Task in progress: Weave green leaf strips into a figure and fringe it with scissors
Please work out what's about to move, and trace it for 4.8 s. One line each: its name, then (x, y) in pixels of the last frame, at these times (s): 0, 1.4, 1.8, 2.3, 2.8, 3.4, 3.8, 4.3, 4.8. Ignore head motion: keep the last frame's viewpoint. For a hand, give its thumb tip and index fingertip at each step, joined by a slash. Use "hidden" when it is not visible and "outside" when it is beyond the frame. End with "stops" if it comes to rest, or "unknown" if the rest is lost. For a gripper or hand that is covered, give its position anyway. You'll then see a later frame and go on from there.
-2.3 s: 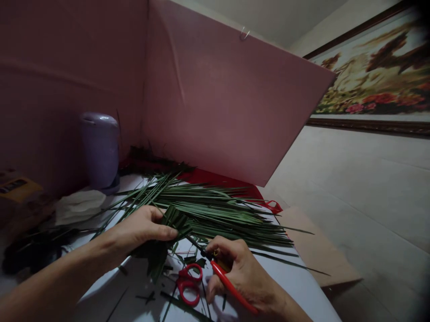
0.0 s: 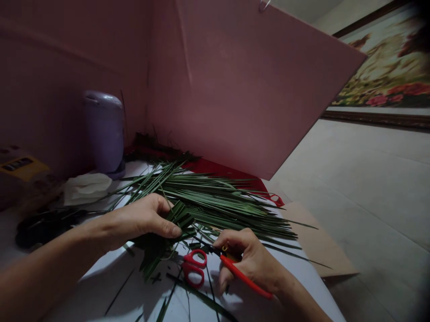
right hand: (214, 283)/(216, 255) (219, 279)/(218, 254) (219, 281)/(219, 255) (218, 289)/(220, 259) (213, 280)/(222, 262) (214, 290)/(218, 258) (214, 293)/(218, 260) (214, 285)/(217, 258) (213, 287)/(216, 263)

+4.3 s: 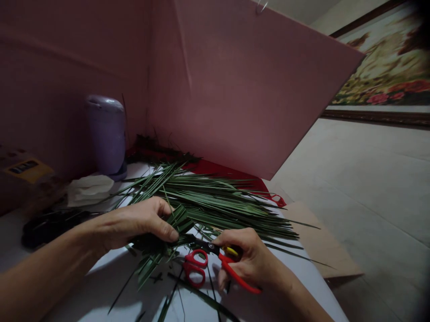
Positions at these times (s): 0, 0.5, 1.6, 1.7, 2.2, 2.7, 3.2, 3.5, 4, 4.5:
woven green leaf figure: (162, 243) (161, 244) (161, 236) (161, 237) (162, 243) (162, 242) (166, 234) (182, 255) (189, 253) (189, 254)
large red-handled scissors with yellow ring: (226, 261) (227, 263) (232, 252) (229, 254) (226, 259) (225, 259) (232, 238) (224, 237) stops
left hand: (179, 238)/(177, 237) (179, 238)/(178, 238) (179, 229)/(176, 230) (179, 231)/(174, 231) (181, 238)/(182, 236) (182, 236)/(181, 234) (183, 229)/(188, 225) (200, 253)/(202, 250) (208, 232)/(198, 245) (208, 236)/(200, 247)
right hand: (215, 284)/(217, 258) (214, 286)/(217, 262) (222, 291)/(227, 254) (222, 294)/(227, 255) (217, 297)/(220, 258) (214, 287)/(217, 259) (221, 254)/(223, 235) (208, 248)/(217, 224) (210, 247)/(217, 226) (210, 244)/(217, 225)

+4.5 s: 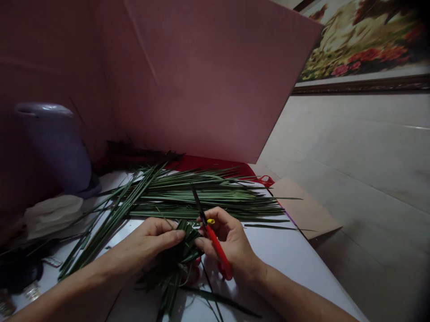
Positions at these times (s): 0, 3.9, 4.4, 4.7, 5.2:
woven green leaf figure: (175, 259) hidden (153, 253) (152, 257) (150, 262)
large red-handled scissors with yellow ring: (211, 234) (219, 245) (220, 251) (220, 254) (220, 256)
right hand: (196, 243)/(202, 222) (211, 273)/(210, 240) (213, 275)/(210, 248) (214, 287)/(211, 255) (217, 288)/(211, 256)

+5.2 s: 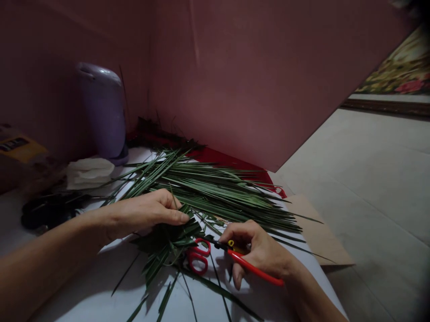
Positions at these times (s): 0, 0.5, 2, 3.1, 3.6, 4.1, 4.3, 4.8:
right hand: (229, 285)/(224, 251) (227, 287)/(223, 252) (225, 288)/(221, 251) (225, 272)/(221, 247) (227, 276)/(223, 249) (225, 270)/(222, 252) (223, 268)/(222, 254) (224, 279)/(222, 254)

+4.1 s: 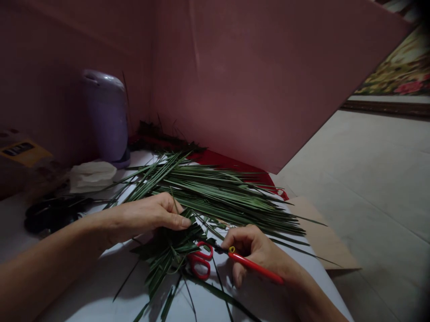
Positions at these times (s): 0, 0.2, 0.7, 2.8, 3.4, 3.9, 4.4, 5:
woven green leaf figure: (170, 244) (170, 244) (168, 244) (168, 240) (167, 241) (167, 243) (167, 243) (179, 230)
large red-handled scissors with yellow ring: (235, 257) (235, 258) (233, 258) (232, 258) (230, 258) (230, 261) (231, 263) (237, 243)
left hand: (189, 222)/(175, 230) (190, 222)/(176, 230) (189, 222)/(168, 232) (189, 217)/(168, 229) (189, 218)/(169, 228) (191, 221)/(167, 230) (191, 222)/(165, 231) (190, 215)/(185, 224)
right hand: (228, 275)/(225, 256) (226, 273)/(225, 258) (228, 284)/(225, 259) (218, 272)/(223, 253) (225, 299)/(228, 261) (224, 305)/(229, 263) (217, 293)/(229, 267) (231, 265)/(232, 244)

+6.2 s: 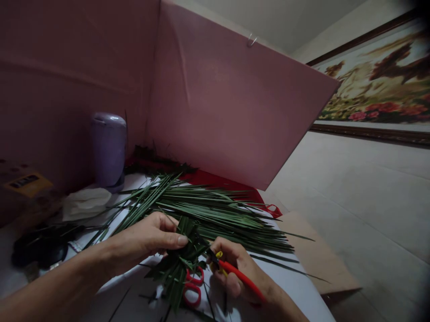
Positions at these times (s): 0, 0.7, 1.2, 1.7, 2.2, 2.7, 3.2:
left hand: (190, 241)/(186, 251) (190, 241)/(180, 252) (191, 239)/(178, 251) (192, 240)/(179, 249) (190, 236)/(175, 244) (196, 234)/(192, 245) (195, 231)/(194, 240)
right hand: (229, 292)/(215, 264) (215, 294)/(214, 267) (213, 294)/(215, 268) (207, 292)/(216, 266) (208, 294)/(211, 265) (208, 282)/(216, 267) (213, 278)/(214, 268)

